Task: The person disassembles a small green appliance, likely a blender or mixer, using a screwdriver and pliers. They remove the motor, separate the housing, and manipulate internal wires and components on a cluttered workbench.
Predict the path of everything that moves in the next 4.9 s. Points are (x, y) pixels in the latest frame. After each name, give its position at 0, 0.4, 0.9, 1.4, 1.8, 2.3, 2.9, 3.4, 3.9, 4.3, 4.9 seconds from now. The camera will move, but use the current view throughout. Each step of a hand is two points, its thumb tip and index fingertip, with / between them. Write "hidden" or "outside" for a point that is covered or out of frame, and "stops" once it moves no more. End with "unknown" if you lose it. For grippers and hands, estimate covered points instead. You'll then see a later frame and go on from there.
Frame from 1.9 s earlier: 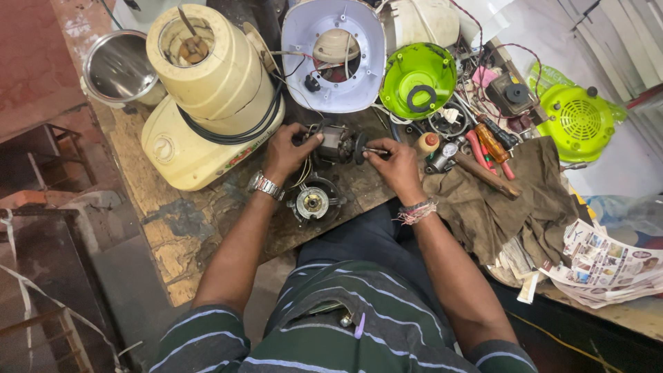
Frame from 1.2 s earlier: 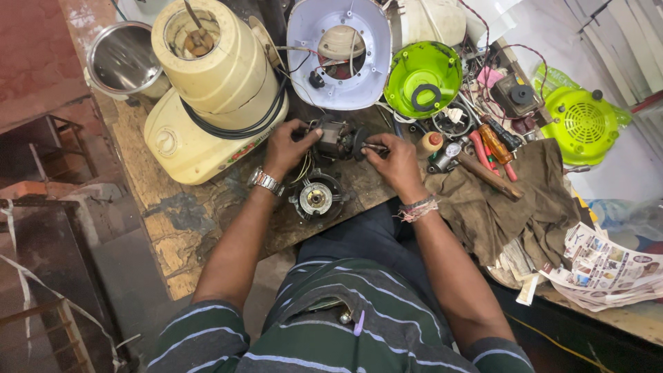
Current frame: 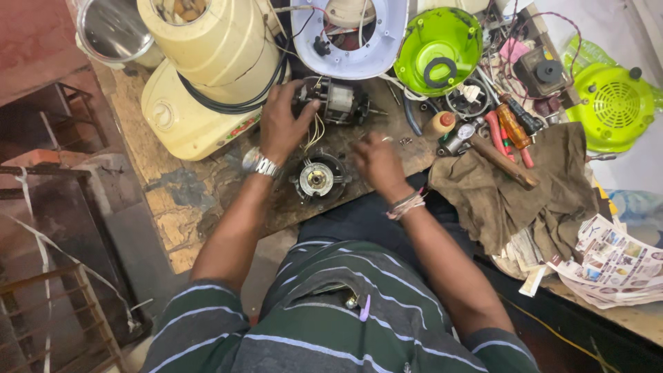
left hand: (316, 102)/(301, 83) (311, 126)/(306, 118) (256, 151)/(246, 141) (266, 168)/(262, 160) (282, 199)/(279, 197) (276, 192)/(276, 187) (279, 146)/(268, 137) (268, 138)/(263, 135) (317, 145)/(320, 144) (274, 139)/(270, 133) (339, 193)/(312, 165)
right hand: (353, 157)/(352, 145) (345, 144)/(346, 132) (336, 167)/(337, 135) (370, 182)/(371, 164) (376, 189)/(376, 176) (371, 195)/(373, 183) (367, 198)/(367, 185) (373, 147)/(375, 144) (323, 140)/(319, 132) (365, 153)/(366, 135) (358, 194)/(348, 162)

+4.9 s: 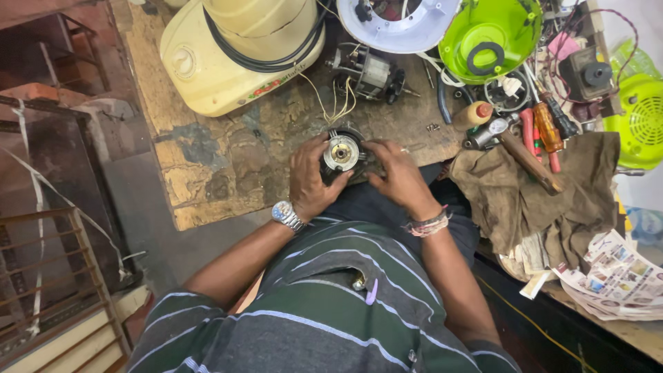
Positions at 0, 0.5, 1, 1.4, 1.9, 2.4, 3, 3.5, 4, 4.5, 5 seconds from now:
round dark motor housing with silver cap: (341, 153) (342, 147) (341, 146) (365, 93) (367, 82) (388, 132) (374, 121) stops
black-handled screwdriver: (559, 117) (559, 117) (559, 117) (559, 117) (559, 117) (559, 117) (559, 117) (559, 117) (559, 117) (555, 113) (659, 83)
orange-handled screwdriver: (547, 128) (547, 128) (547, 128) (547, 128) (547, 128) (547, 128) (547, 128) (562, 123) (543, 127) (549, 136) (549, 136)
left hand: (351, 172)/(328, 139) (353, 163)/(342, 140) (350, 159)/(341, 136) (316, 75)/(336, 65) (331, 59)/(371, 65) (371, 128)/(365, 100) (357, 136)/(346, 108) (364, 120)/(363, 98) (370, 120)/(368, 101) (363, 119)/(359, 97) (363, 120)/(358, 97)
right hand: (369, 176)/(365, 141) (365, 172)/(365, 140) (365, 172)/(367, 138) (417, 149)/(442, 122) (399, 156)/(407, 136) (420, 157)/(431, 142) (527, 129)/(555, 125) (541, 129)/(569, 112) (536, 137)/(553, 129) (535, 120)/(556, 101) (607, 84)/(653, 56)

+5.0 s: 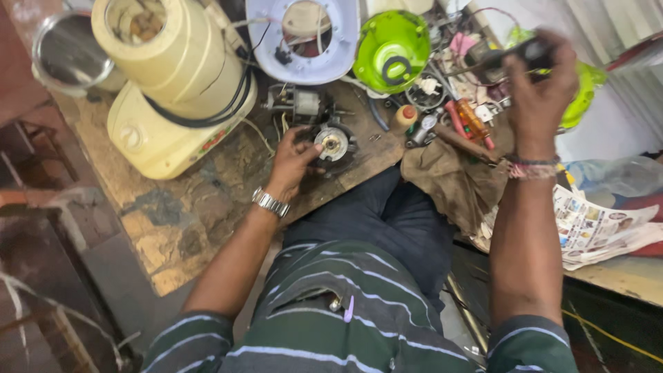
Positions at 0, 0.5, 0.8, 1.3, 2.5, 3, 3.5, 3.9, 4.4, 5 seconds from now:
black-handled screwdriver: (523, 57) (362, 111) (354, 124) (364, 121) (353, 120) (352, 116) (350, 117) (347, 118) (321, 125) hidden
right hand: (512, 64)/(538, 34) (378, 115)/(390, 83) (354, 133)/(365, 92) (371, 130)/(390, 85) (335, 130)/(377, 87) (334, 125)/(377, 84) (333, 126)/(376, 84) (333, 127)/(372, 88) (314, 138)/(349, 116) (308, 184)/(354, 171)

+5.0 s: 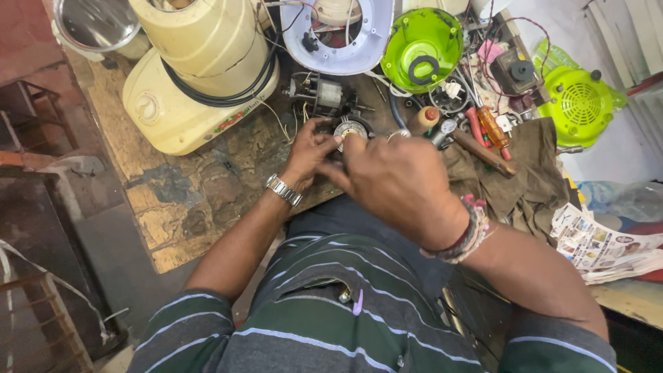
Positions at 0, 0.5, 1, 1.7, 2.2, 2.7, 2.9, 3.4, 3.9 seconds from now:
black-handled screwdriver: hidden hidden hidden hidden hidden hidden hidden (322, 112) (316, 132)
left hand: (337, 141)/(330, 123) (329, 137)/(326, 124) (327, 136)/(329, 126) (325, 133)/(327, 128) (325, 136)/(325, 126) (324, 134)/(322, 128) (324, 135)/(322, 125) (320, 132)/(320, 127) (328, 139)/(324, 126)
right hand: (322, 175)/(371, 167) (329, 140)/(344, 117) (321, 140)/(316, 128) (311, 138)/(308, 126) (316, 130)/(313, 100) (312, 128)/(317, 121) (328, 136)/(323, 109) (303, 126)/(326, 87) (331, 143)/(331, 129)

